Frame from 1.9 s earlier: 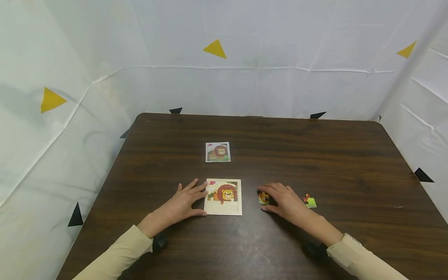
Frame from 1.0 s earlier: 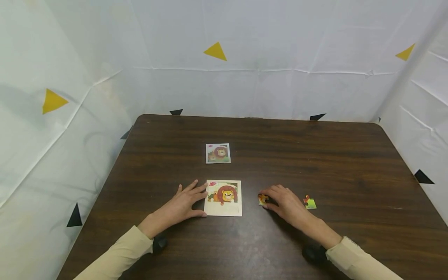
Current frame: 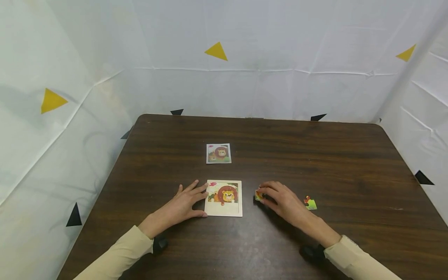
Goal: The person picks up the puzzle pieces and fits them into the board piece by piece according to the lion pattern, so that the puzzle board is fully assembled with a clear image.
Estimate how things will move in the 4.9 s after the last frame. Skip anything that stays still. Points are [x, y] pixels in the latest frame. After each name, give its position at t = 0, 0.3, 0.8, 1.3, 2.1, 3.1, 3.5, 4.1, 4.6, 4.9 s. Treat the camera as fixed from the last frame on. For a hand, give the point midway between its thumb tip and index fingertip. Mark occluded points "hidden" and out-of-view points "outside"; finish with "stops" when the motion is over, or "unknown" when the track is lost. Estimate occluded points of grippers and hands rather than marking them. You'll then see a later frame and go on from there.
puzzle piece with orange lion cub face: [259, 196] [256, 195] [251, 191] [245, 191] [237, 193] [229, 198] [227, 200] [224, 201] [221, 202] [220, 203]
right hand: [260, 196] [257, 196] [252, 193] [245, 191] [237, 194] [230, 200] [228, 201] [224, 202] stops

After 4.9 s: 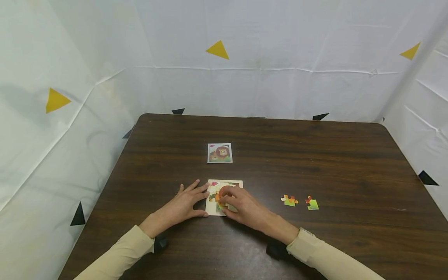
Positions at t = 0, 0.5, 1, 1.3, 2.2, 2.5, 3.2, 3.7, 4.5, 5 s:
right hand: [223, 204] [217, 207] [216, 207] [214, 207] [214, 206] [214, 206] [215, 205] [213, 199] [232, 193] [252, 186]

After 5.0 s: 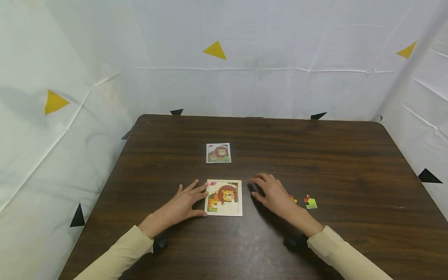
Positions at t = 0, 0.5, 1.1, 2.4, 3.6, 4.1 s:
orange and green puzzle piece with white tab: [292, 199] hidden hidden [289, 199] [285, 197] [277, 196]
right hand: [251, 185] [268, 188] [273, 191] [285, 195] [283, 196] [275, 195]

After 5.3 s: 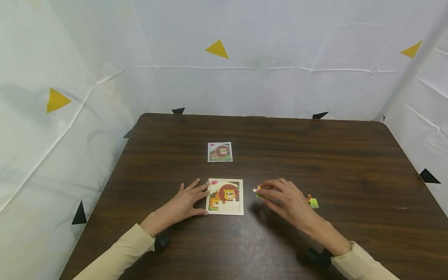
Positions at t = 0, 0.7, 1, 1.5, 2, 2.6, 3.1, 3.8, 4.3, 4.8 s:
orange and green puzzle piece with white tab: [260, 191] [249, 192] [244, 194] [240, 197] [235, 198] [229, 202] [226, 204] [224, 206] stops
right hand: [260, 195] [250, 197] [244, 198] [241, 202] [235, 203] [230, 205] [227, 206] [224, 207] stops

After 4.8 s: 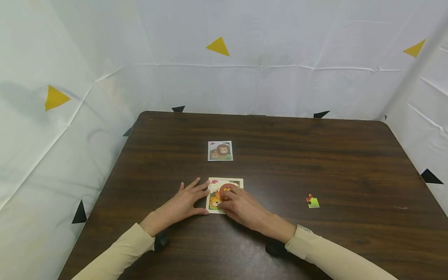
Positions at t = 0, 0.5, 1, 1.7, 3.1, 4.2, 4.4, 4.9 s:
right hand: [222, 207] [222, 207] [223, 207] [223, 207] [223, 206] [256, 192] [264, 190] [281, 191]

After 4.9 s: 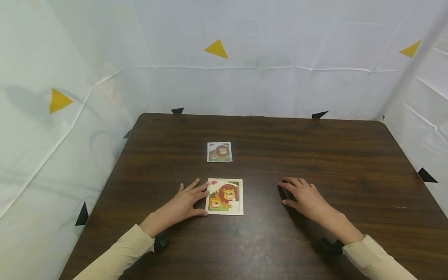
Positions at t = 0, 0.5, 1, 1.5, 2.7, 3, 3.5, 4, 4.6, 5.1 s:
green and red corner puzzle piece: [312, 202] [312, 202] [312, 202] [312, 202] [312, 207] [308, 209] [308, 210] [303, 206] [287, 194] [267, 193]
right hand: [280, 191] [290, 192] [295, 195] [299, 197] [306, 205] [302, 202] [305, 209] [301, 206] [285, 195] [267, 194]

